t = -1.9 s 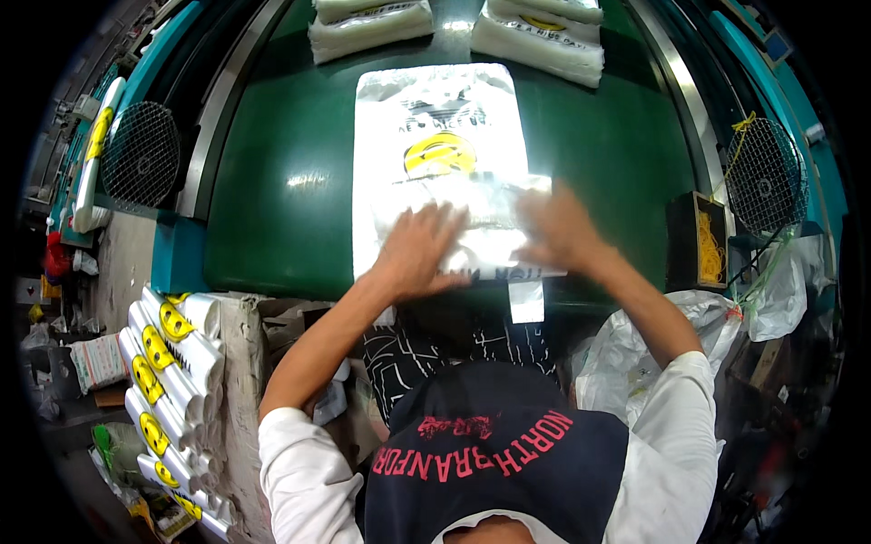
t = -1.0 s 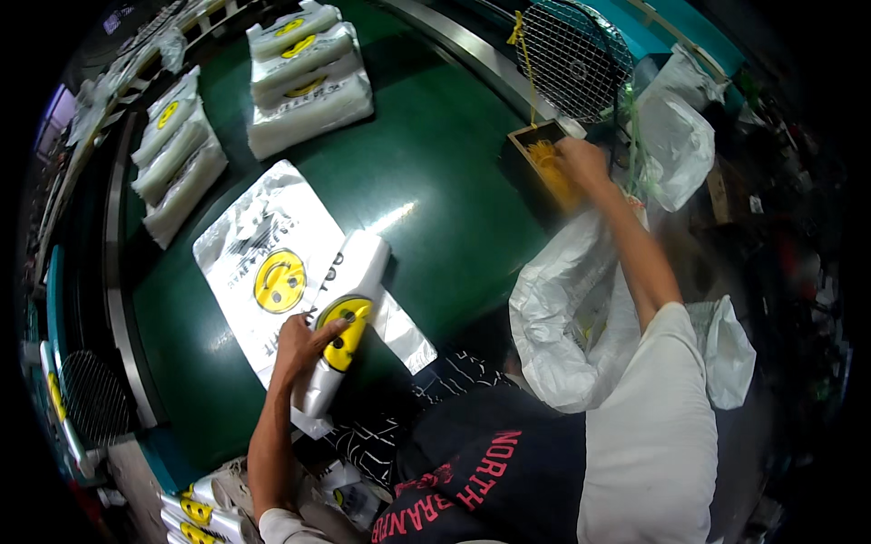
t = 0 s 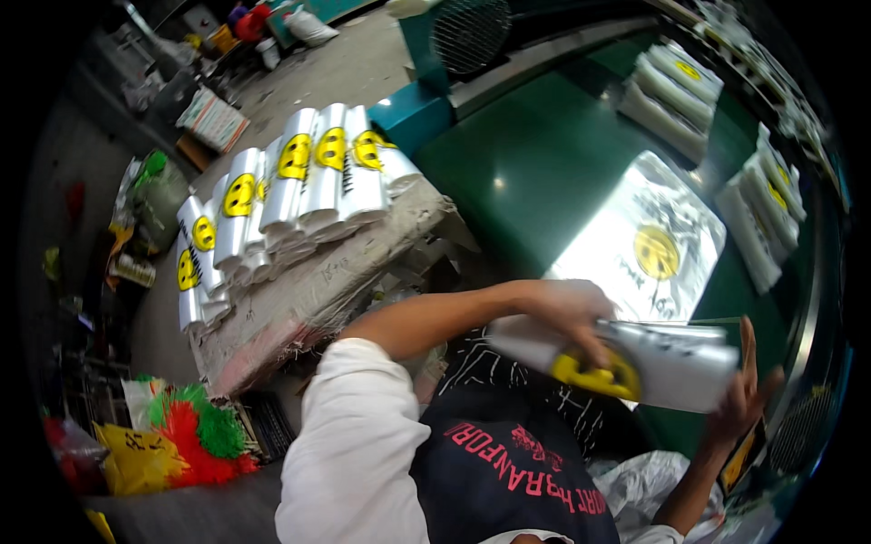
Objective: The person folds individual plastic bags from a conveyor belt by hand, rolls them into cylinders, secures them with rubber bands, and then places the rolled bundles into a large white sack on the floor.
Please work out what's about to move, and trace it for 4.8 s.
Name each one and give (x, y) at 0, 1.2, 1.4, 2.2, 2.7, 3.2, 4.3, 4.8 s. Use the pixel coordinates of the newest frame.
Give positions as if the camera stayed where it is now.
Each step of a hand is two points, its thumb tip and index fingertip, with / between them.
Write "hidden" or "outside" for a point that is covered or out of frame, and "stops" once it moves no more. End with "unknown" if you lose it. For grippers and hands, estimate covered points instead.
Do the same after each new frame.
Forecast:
white smiley-face plastic bag bundle: (651, 248) (651, 248) (647, 282) (648, 258) (636, 308) (626, 322) (647, 344) (687, 395)
left hand: (593, 368)/(591, 335) (557, 314)/(567, 294) (618, 294)/(615, 291) (651, 288)/(672, 272) (630, 334)/(652, 300) (578, 338)/(611, 316) (671, 352)/(662, 352) (672, 398)/(674, 393)
right hand: (771, 381)/(742, 335) (639, 418)/(674, 368) (666, 395)/(673, 380) (678, 291)/(678, 312) (703, 307)/(707, 299) (638, 378)/(658, 347) (755, 459)/(757, 460) (749, 413)/(741, 380)

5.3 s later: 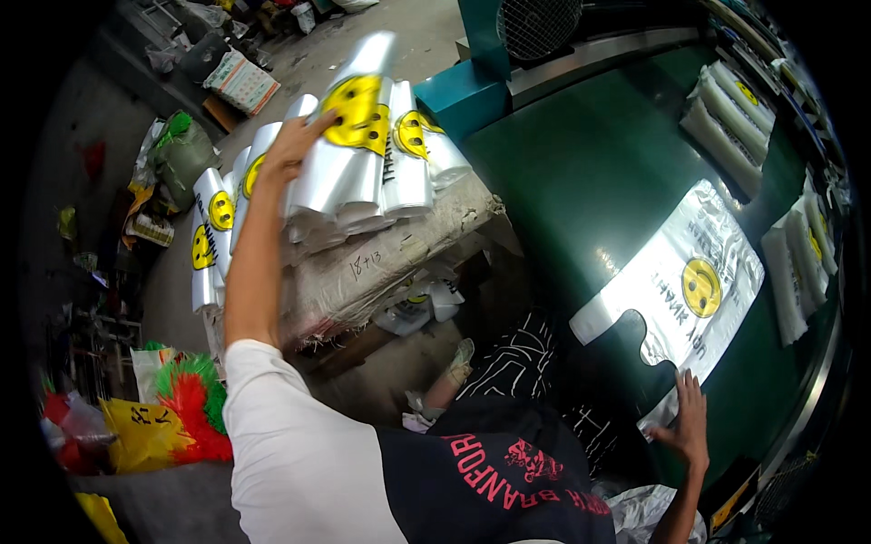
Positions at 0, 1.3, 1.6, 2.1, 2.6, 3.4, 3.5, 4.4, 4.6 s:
white smiley-face plastic bag bundle: (691, 288) (691, 295) (702, 286) (676, 342) (663, 358) (654, 354) (668, 367) (716, 441) (632, 388)
yellow rubber band: hidden hidden hidden hidden hidden hidden (739, 493) (732, 404) (722, 366)
left hand: (337, 119)/(333, 130) (628, 349)/(659, 339) (691, 331)/(711, 313) (653, 381)/(684, 354) (617, 381)/(656, 370) (655, 369)/(648, 341) (669, 388)/(660, 373) (698, 452)/(703, 445) (600, 397)/(605, 352)
right hand: (652, 436)/(680, 374) (674, 368)/(685, 357) (704, 322)/(698, 336) (734, 341)/(739, 334) (647, 406)/(672, 386) (737, 494)/(737, 497) (738, 490)/(738, 495) (721, 446)/(733, 421) (763, 436)/(749, 388)

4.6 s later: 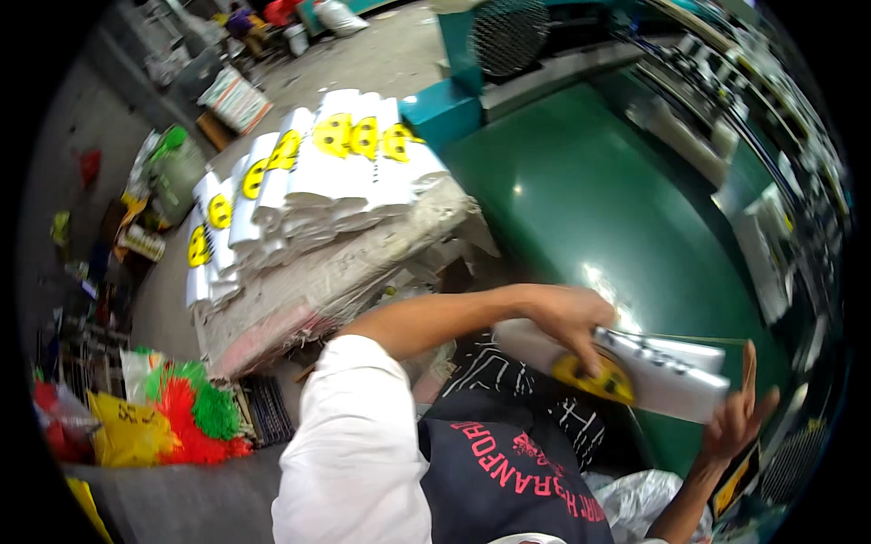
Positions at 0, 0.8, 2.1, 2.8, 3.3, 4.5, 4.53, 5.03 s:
white smiley-face plastic bag bundle: (762, 258) (759, 270) (715, 388) (697, 268) (693, 266) (673, 300) (674, 298) (673, 285)
left hand: (588, 374)/(589, 333) (484, 162)/(489, 134) (689, 304)/(720, 280) (634, 268)/(648, 227) (627, 269)/(638, 232) (616, 364)/(658, 336) (617, 365)/(659, 336) (653, 312)/(659, 303)
right hand: (760, 400)/(738, 356) (756, 299)/(777, 290) (756, 429)/(763, 406) (699, 349)/(725, 335) (682, 340)/(701, 333) (663, 390)/(674, 353) (660, 390)/(669, 354) (694, 323)/(695, 326)

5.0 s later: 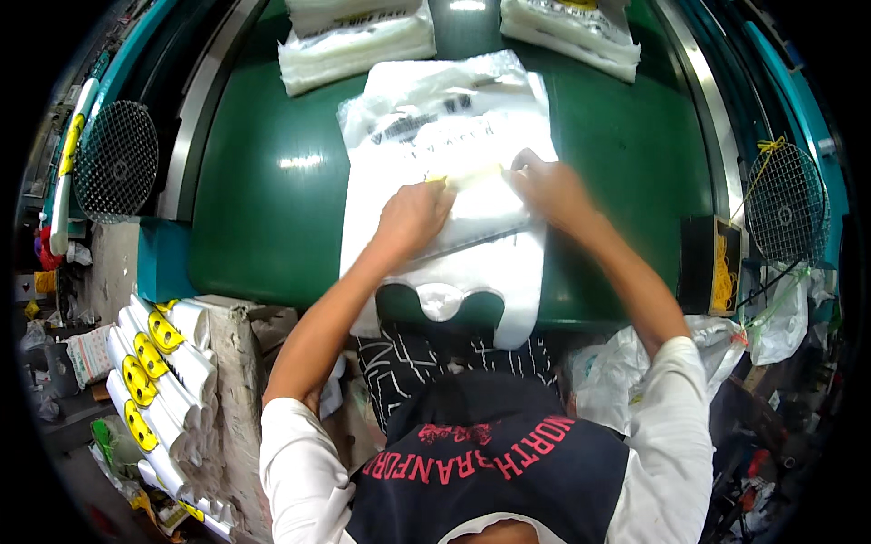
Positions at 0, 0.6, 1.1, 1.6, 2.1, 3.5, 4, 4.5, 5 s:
white smiley-face plastic bag bundle: (456, 170) (477, 215) (471, 245) (471, 214) (508, 244) (148, 391) hidden hidden hidden
white smiley-face plastic bag bundle: (449, 279) (449, 279) (449, 279) (449, 279) (449, 279) (437, 191) (448, 199) (457, 207) (452, 197)
left hand: (456, 224)/(454, 207) (500, 273)/(499, 217) (437, 301)/(446, 255) (456, 224)/(440, 184) (512, 278)/(500, 255) (122, 386)/(108, 378) (387, 268)/(367, 216) (425, 269)/(427, 255) (447, 295)/(447, 265)
right hand: (512, 185)/(521, 180) (559, 178)/(554, 163) (529, 293)/(515, 247) (628, 187)/(632, 182) (720, 254)/(725, 250) (478, 285)/(472, 267) (523, 330)/(502, 269) (551, 300)/(549, 287) (509, 273)/(507, 251)

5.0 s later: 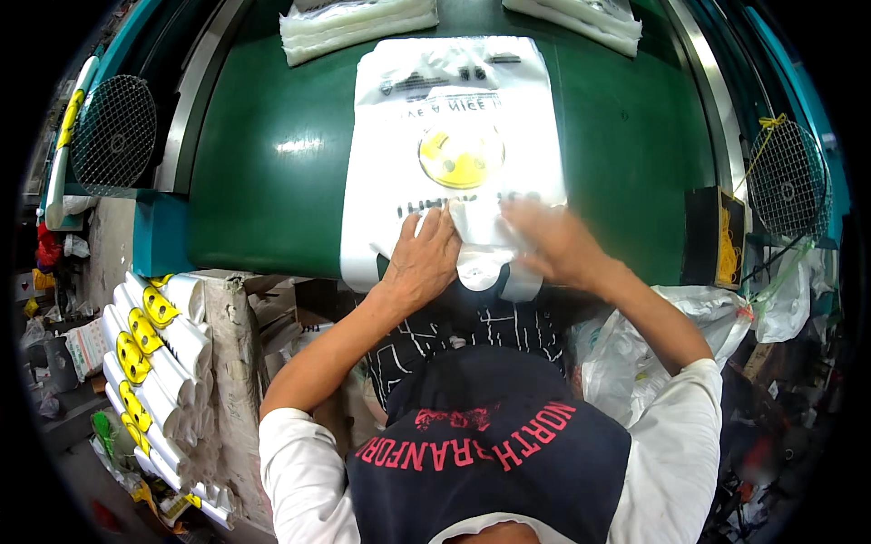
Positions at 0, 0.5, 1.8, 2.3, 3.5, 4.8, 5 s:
white smiley-face plastic bag bundle: (456, 156) (460, 141) (470, 181) (487, 223) (128, 383) hidden hidden
white smiley-face plastic bag bundle: hidden (452, 141) (452, 141) (452, 141) (452, 141) (467, 176) (460, 168)
left hand: (450, 259)/(450, 228) (473, 199)/(493, 157) (456, 188)/(445, 148) (514, 249)/(492, 230) (116, 394)/(115, 398) (368, 266)/(396, 243) (372, 276)/(390, 247)
right hand: (514, 233)/(513, 211) (522, 126)/(530, 139) (565, 150)/(576, 150) (726, 229)/(730, 227) (532, 283)/(512, 218) (577, 249)/(560, 239) (565, 259)/(549, 237)

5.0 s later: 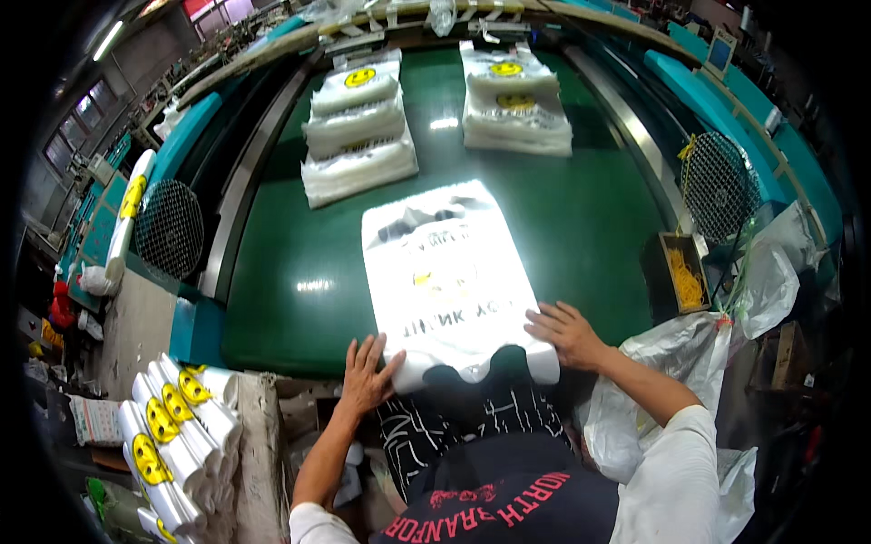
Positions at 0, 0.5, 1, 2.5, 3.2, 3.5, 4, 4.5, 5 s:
white smiley-face plastic bag bundle: (449, 283) (448, 280) (445, 274) (466, 310) (472, 284) (465, 288) (484, 301) (578, 285) (366, 455)
yellow rubber band: hidden hidden hidden hidden hidden hidden (683, 260) (616, 318) (428, 427)
left hand: (389, 381)/(402, 353) (458, 350)/(456, 325) (473, 373)/(481, 343) (469, 356)/(478, 308) (457, 322)/(447, 279) (448, 320)/(426, 287) (460, 333)/(453, 328) (564, 340)/(557, 317) (372, 458)/(357, 445)
right hand: (547, 342)/(529, 326) (537, 339)/(524, 332) (537, 364)/(509, 333) (510, 357)/(496, 313) (549, 268)/(556, 267) (685, 276)/(687, 270) (690, 266)/(692, 262) (598, 298)/(591, 274) (520, 418)/(448, 381)

